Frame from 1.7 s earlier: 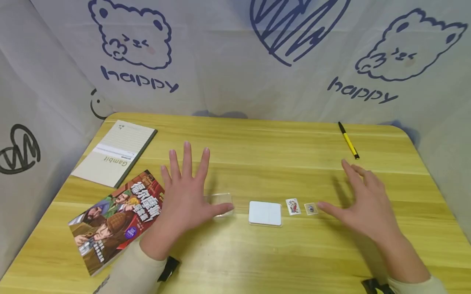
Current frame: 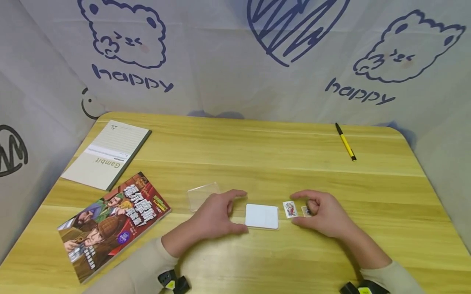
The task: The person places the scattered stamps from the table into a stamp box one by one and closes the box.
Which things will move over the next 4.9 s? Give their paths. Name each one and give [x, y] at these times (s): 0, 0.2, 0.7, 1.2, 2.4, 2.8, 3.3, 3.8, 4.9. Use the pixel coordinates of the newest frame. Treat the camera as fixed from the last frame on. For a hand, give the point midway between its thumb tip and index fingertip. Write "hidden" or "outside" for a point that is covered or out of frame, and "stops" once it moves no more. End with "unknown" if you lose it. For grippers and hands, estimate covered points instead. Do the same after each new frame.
white stamp with red picture: [290, 209] [289, 209] [289, 209] [291, 205] [257, 211] stops
right hand: [286, 206] [287, 206] [285, 206] [287, 204] [256, 210] [255, 211] [255, 212] [261, 209] [297, 209]

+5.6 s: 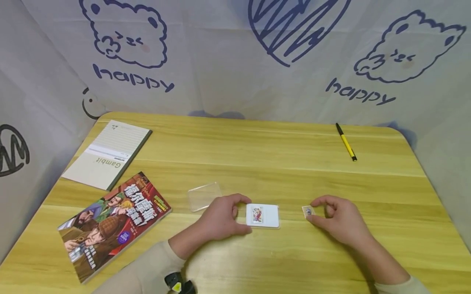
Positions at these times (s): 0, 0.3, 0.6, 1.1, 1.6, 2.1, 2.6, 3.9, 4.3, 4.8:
tan stamp with dark emblem: [308, 212] [308, 212] [309, 213] [307, 211] [292, 213] [280, 216] [275, 215] stops
right hand: [304, 209] [303, 208] [304, 209] [302, 208] [288, 211] [276, 213] [273, 210] [272, 214] stops

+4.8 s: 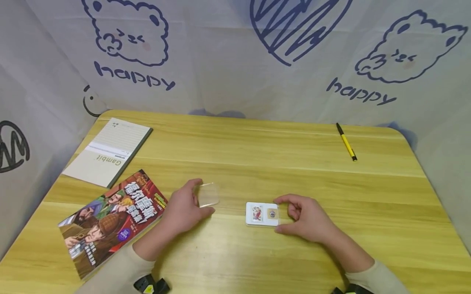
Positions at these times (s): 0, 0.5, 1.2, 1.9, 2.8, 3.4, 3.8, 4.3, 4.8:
clear plastic stamp box lid: [205, 196] [211, 200] [237, 200] [262, 205] [265, 211] stops
left hand: [208, 192] [214, 198] [238, 200] [262, 204] [265, 206] [249, 211] stops

